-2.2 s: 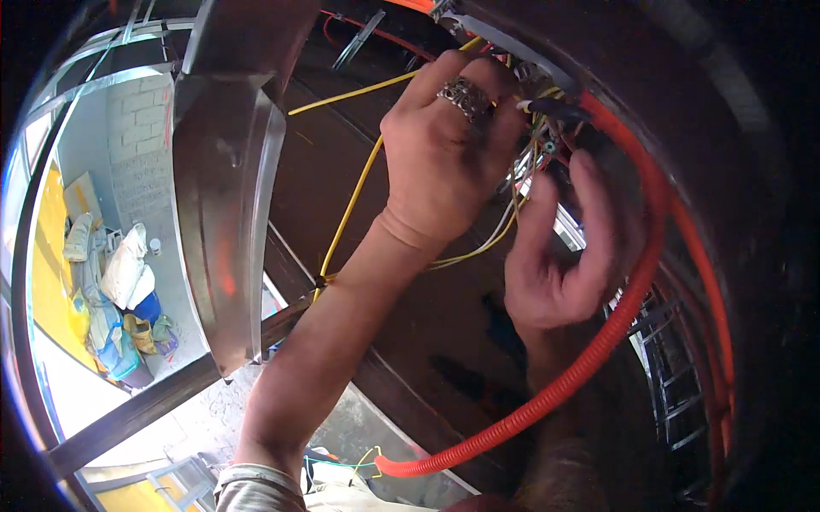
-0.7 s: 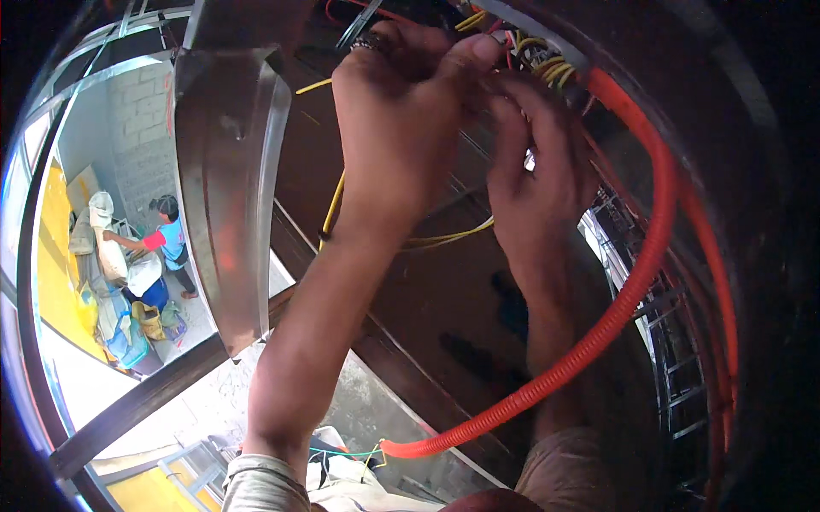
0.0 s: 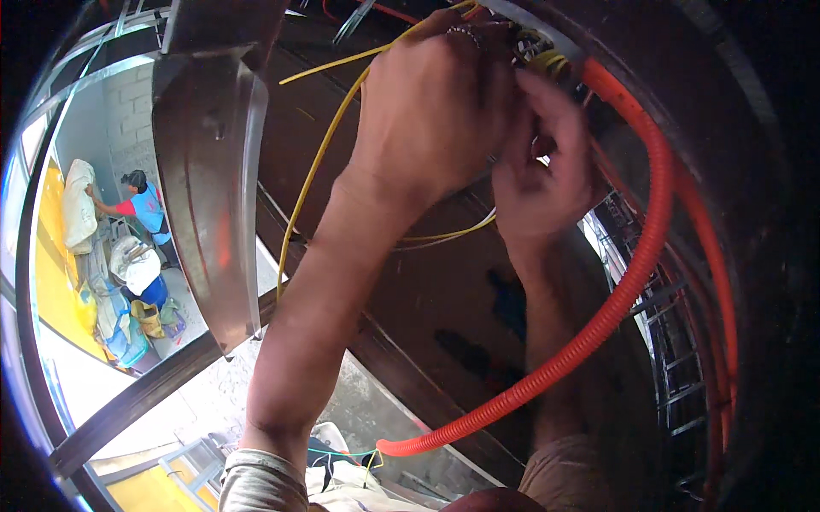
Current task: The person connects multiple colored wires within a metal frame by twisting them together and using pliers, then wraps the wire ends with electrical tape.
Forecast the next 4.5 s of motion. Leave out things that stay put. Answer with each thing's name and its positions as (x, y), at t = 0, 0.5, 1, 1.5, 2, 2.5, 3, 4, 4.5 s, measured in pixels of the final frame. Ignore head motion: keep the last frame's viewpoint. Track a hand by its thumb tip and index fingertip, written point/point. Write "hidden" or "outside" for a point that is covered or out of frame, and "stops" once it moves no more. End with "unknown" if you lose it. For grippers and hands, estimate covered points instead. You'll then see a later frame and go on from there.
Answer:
bundle of colored wires: (532, 56) (532, 65) (539, 62) (540, 68) (535, 72) (540, 71) (545, 73) (529, 75) (532, 80)
left hand: (503, 80)/(492, 58) (511, 49)/(490, 51) (506, 34)/(495, 42) (520, 48)/(516, 39) (499, 34)/(488, 41) (500, 32)/(492, 44) (501, 40)/(494, 40) (493, 23)/(498, 33) (489, 112)/(482, 88)
right hand: (522, 99)/(528, 76) (517, 95)/(529, 70) (522, 99)/(529, 77) (508, 89)/(565, 82) (515, 82)/(604, 96) (501, 57)/(608, 66) (517, 70)/(609, 93) (509, 114)/(567, 91) (520, 118)/(553, 97)

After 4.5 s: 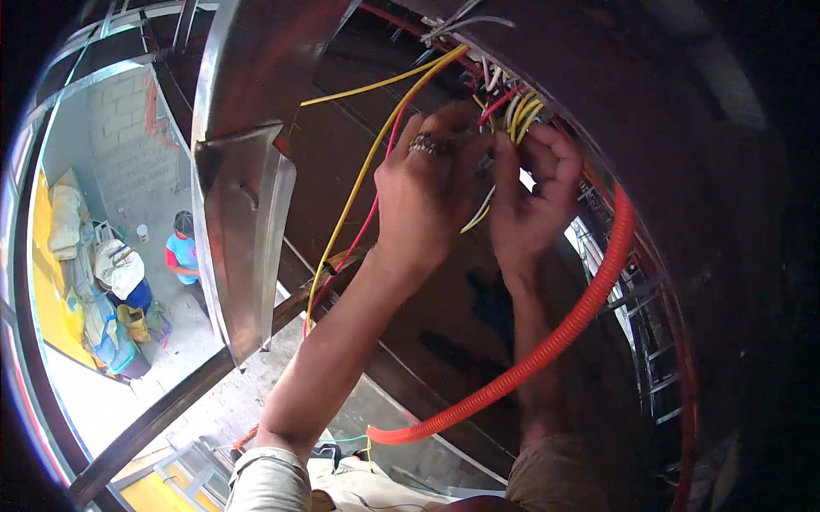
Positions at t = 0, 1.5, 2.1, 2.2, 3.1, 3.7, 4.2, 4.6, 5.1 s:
bundle of colored wires: (512, 110) (524, 120) (518, 117) (519, 119) (513, 112) (511, 124) (500, 114) (536, 121) (501, 104)
left hand: (471, 141)/(465, 119) (481, 130)/(478, 128) (488, 109)/(474, 82) (488, 104)/(474, 78) (493, 91)/(499, 71) (486, 68)/(495, 59) (433, 76)/(437, 69) (477, 70)/(490, 63) (416, 85)/(413, 70)
right hand: (499, 143)/(531, 125) (517, 154)/(525, 132) (508, 146)/(521, 123) (509, 147)/(522, 124) (521, 151)/(547, 132) (505, 173)/(522, 133) (480, 178)/(501, 132) (441, 200)/(508, 140) (419, 197)/(489, 122)

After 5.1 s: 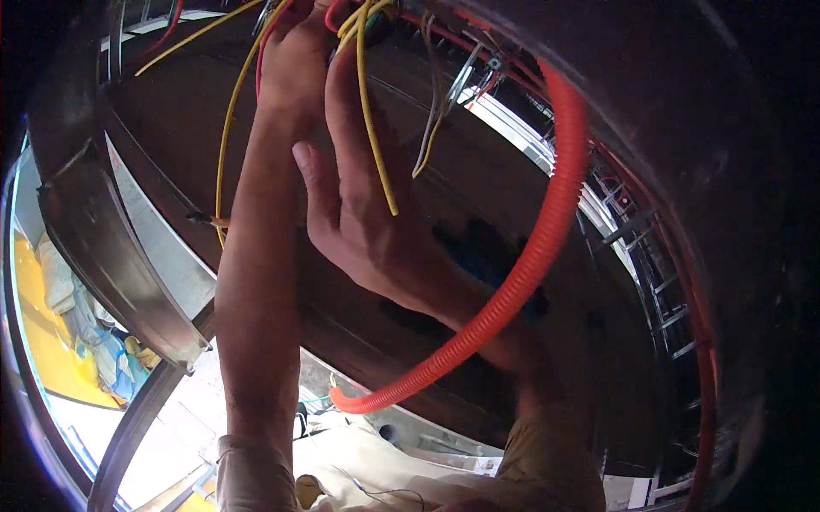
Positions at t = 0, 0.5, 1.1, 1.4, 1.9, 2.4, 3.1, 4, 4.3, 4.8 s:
bundle of colored wires: (356, 19) (354, 28) (374, 27) (375, 31) (375, 31) (400, 10) (417, 39) (387, 38) (376, 20) (381, 17)
orange corrugated conduit: (533, 264) (533, 264) (578, 259) (589, 267) (584, 255) (577, 280) stops
left hand: (323, 44)/(320, 31) (311, 42)/(316, 34) (353, 34)/(352, 25) (345, 43)/(349, 44) (392, 132)/(376, 108) (441, 150)/(428, 67) (402, 172)/(406, 121) (361, 97)/(364, 76) (344, 74)/(343, 49) (328, 53)/(329, 31)
right hand: (302, 151)/(345, 42) (319, 167)/(360, 79) (602, 287)/(538, 235) (607, 266)/(559, 231) (595, 269)/(548, 251) (607, 217)/(543, 176) (469, 70)/(465, 61) (387, 110)/(405, 79) (370, 117)/(396, 63) (437, 123)/(452, 93)

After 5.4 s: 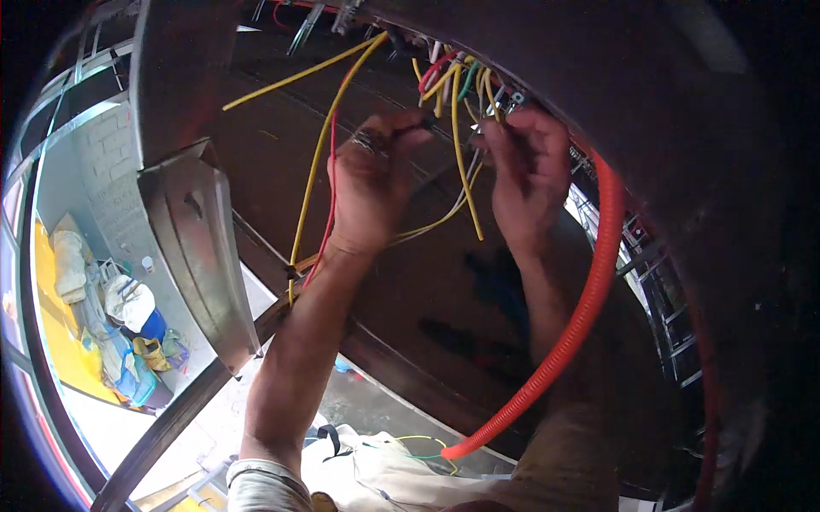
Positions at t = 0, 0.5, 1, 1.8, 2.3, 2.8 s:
yellow and white wire pair: (454, 211) (454, 211) (454, 211) (460, 220) (491, 208) (492, 210)
left hand: (409, 130)/(415, 123) (446, 158)/(447, 139) (425, 133)/(422, 118) (411, 122)/(410, 108) (418, 129)/(416, 111) (418, 131)/(413, 111)
right hand: (493, 126)/(502, 120) (503, 127)/(498, 120) (479, 182)/(482, 155) (486, 138)/(470, 120) (511, 130)/(506, 105) (513, 141)/(505, 120)

